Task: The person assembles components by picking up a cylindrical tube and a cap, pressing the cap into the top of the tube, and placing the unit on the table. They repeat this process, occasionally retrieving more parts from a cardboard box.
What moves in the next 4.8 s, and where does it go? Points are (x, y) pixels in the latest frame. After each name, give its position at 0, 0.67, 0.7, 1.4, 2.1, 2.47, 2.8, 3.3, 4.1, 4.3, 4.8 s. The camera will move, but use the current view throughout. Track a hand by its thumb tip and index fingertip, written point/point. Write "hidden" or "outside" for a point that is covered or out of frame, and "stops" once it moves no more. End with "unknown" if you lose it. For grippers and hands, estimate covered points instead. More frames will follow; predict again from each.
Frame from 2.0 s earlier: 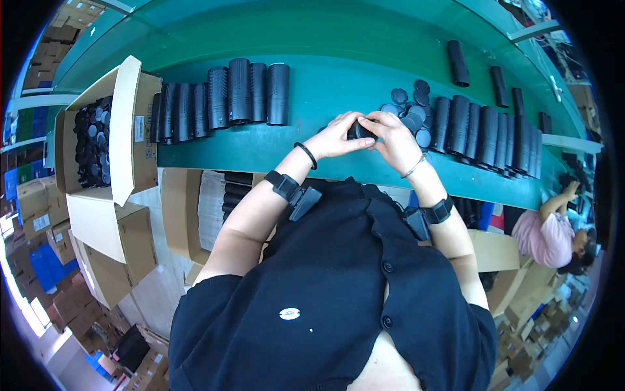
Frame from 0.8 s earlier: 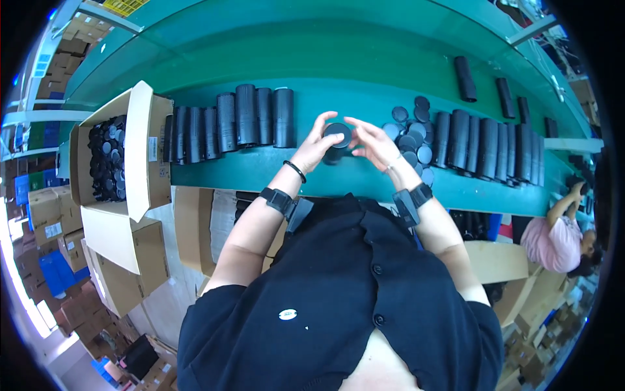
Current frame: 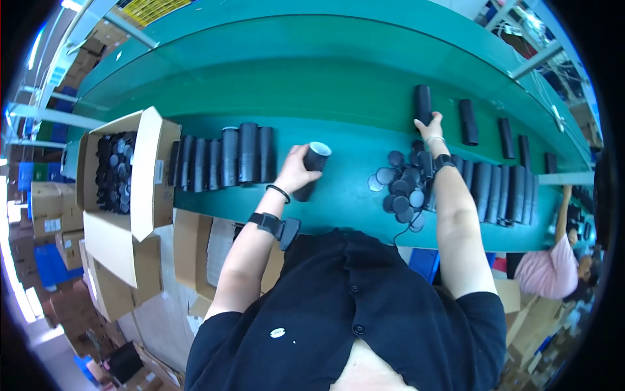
black tube: (423, 104) (468, 123) stops
black tube: (311, 172) (331, 183) (331, 184) (334, 189) (323, 184) (321, 189) (329, 190) (328, 188) (352, 209) (355, 212) (353, 201)
round black cap: hidden hidden hidden hidden hidden hidden hidden (389, 155) (384, 176) (382, 185) (386, 177)
left hand: (319, 171)/(310, 140) (339, 193)/(333, 180) (338, 194)/(333, 182) (338, 199)/(337, 186) (336, 177)/(323, 157) (327, 186)/(316, 162) (334, 188)/(328, 166) (333, 184)/(328, 163) (358, 216)/(369, 187) (361, 221)/(373, 193) (361, 201)/(362, 174)
right hand: (419, 121)/(437, 112) (343, 192)/(344, 184) (343, 192)/(344, 185) (347, 194)/(345, 187) (377, 174)/(376, 166) (367, 172)/(364, 169) (374, 166)/(373, 163) (396, 156)/(397, 152) (396, 173)/(393, 166) (387, 178)/(383, 173) (384, 192)/(383, 163)

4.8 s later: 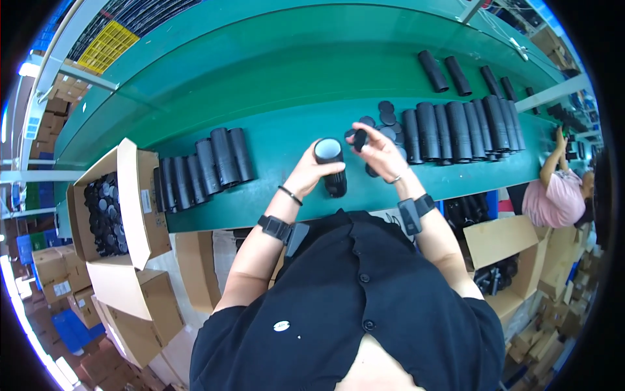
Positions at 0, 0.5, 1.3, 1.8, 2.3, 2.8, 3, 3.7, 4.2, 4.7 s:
black tube: (332, 169) (339, 165) (341, 166) (343, 165) (339, 164) (317, 178) (311, 176) (309, 172) (298, 156) (370, 68)
round black cap: (359, 140) (341, 158) (340, 158) (341, 158) (335, 160) (325, 171) (321, 168) (312, 167) hidden hidden
left hand: (342, 169)/(337, 145) (347, 175)/(338, 147) (345, 165)/(338, 147) (345, 164)/(339, 148) (344, 167)/(338, 150) (337, 177)/(330, 147) (334, 176)/(324, 147) (327, 174)/(317, 145) (275, 130)/(289, 123) (257, 181)/(261, 181)
right hand: (362, 154)/(353, 127) (348, 173)/(338, 144) (344, 172)/(338, 147) (345, 173)/(338, 149) (339, 181)/(335, 153) (330, 164)/(322, 157) (324, 164)/(316, 156) (317, 159)/(310, 155) (319, 176)/(313, 139) (384, 77)/(397, 63)

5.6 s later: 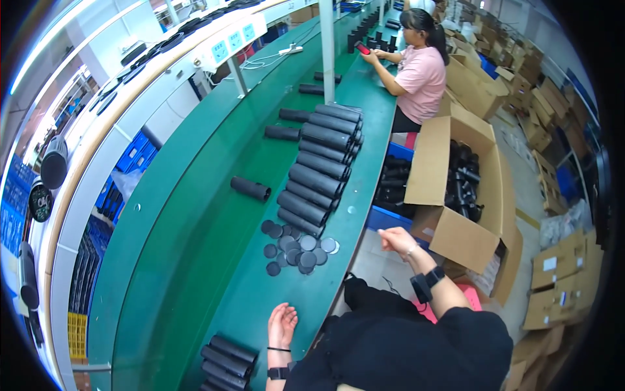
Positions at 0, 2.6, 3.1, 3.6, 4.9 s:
left hand: (279, 309)/(283, 305) (510, 149)/(500, 147) unknown
right hand: (376, 232)/(380, 243) (416, 259)/(415, 252) (413, 260)/(412, 253) (412, 264)/(412, 257) (456, 230)/(459, 232)

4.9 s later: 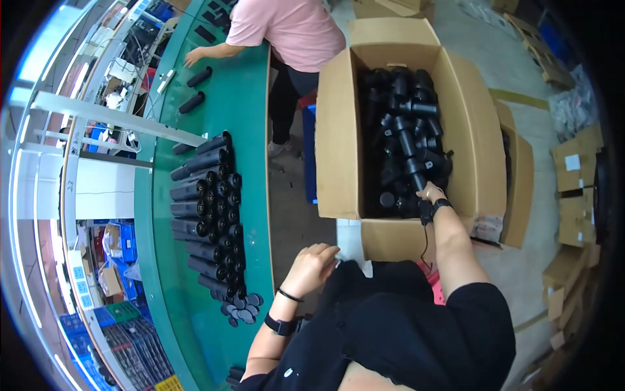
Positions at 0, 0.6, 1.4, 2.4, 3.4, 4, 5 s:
black flanged cylinder: (416, 176) (385, 212) (317, 248) (245, 329) (208, 352) (209, 361) (203, 364)
black flanged cylinder: hidden hidden (419, 134) (320, 161) hidden (186, 302) (186, 318)
left hand: (336, 263)/(338, 251) (386, 222)/(403, 191) (331, 255)/(319, 238) (252, 330)/(229, 318) (206, 349)/(199, 353) (208, 358)/(205, 363) (206, 348)/(202, 347)
right hand: (418, 196)/(425, 192) (406, 207)/(396, 205) (418, 157)/(419, 149) (341, 186)/(325, 149) (176, 285)/(174, 282) (170, 316)/(168, 307) (259, 317)/(261, 313)

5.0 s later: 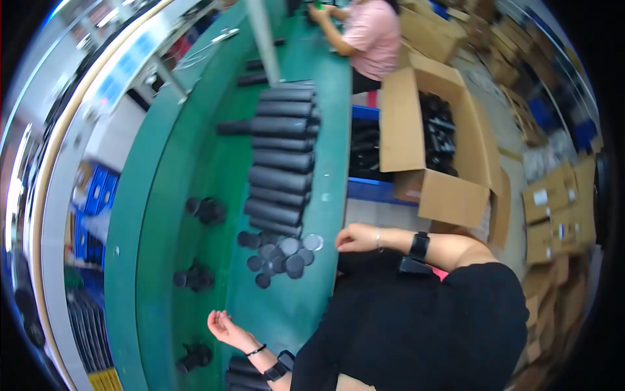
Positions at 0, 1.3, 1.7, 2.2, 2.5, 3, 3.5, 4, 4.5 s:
black tube: (255, 369) (255, 369) (255, 369) (255, 369) (255, 369) (255, 369) (255, 369) (252, 370) (262, 358)
black flanged cylinder: hidden (454, 164) (459, 147) (351, 360) outside outside outside outside outside
left hand: (221, 313)/(212, 312) (409, 202)/(405, 197) (401, 213)/(397, 209) (324, 328)/(308, 323) outside (198, 375)/(185, 384) (190, 372)/(179, 386) (246, 368)/(227, 374) (270, 353)/(238, 354)
right hand: (341, 250)/(340, 248) (447, 188)/(441, 177) (474, 142)/(467, 128) (352, 278)/(325, 266) (314, 304)/(306, 304) (292, 282)/(286, 281) (302, 290)/(293, 290) (289, 297)/(282, 295) (271, 273)/(260, 266)

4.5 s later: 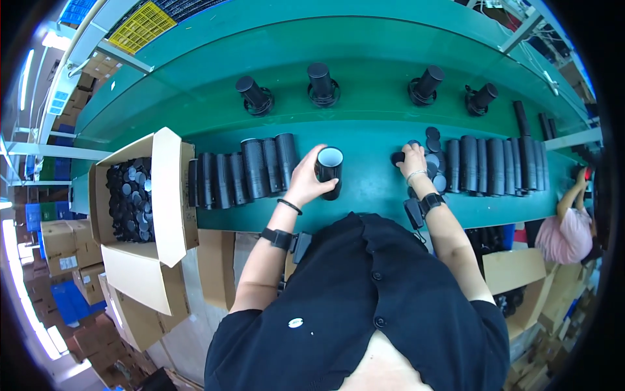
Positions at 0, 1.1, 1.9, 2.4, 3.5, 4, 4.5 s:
black tube: (330, 174) (342, 172) (354, 175) (357, 178) (349, 179) stops
round black cap: (397, 158) (379, 151) (361, 167) (363, 171) stops
left hand: (333, 180)/(322, 144) (353, 173)/(341, 146) (367, 187)/(360, 157) (372, 188)/(364, 160) (372, 182)/(366, 164) stops
right hand: (402, 163)/(407, 151) (393, 153)/(379, 138) (372, 181)/(364, 151) (372, 187)/(364, 159) (374, 187)/(361, 164) stops

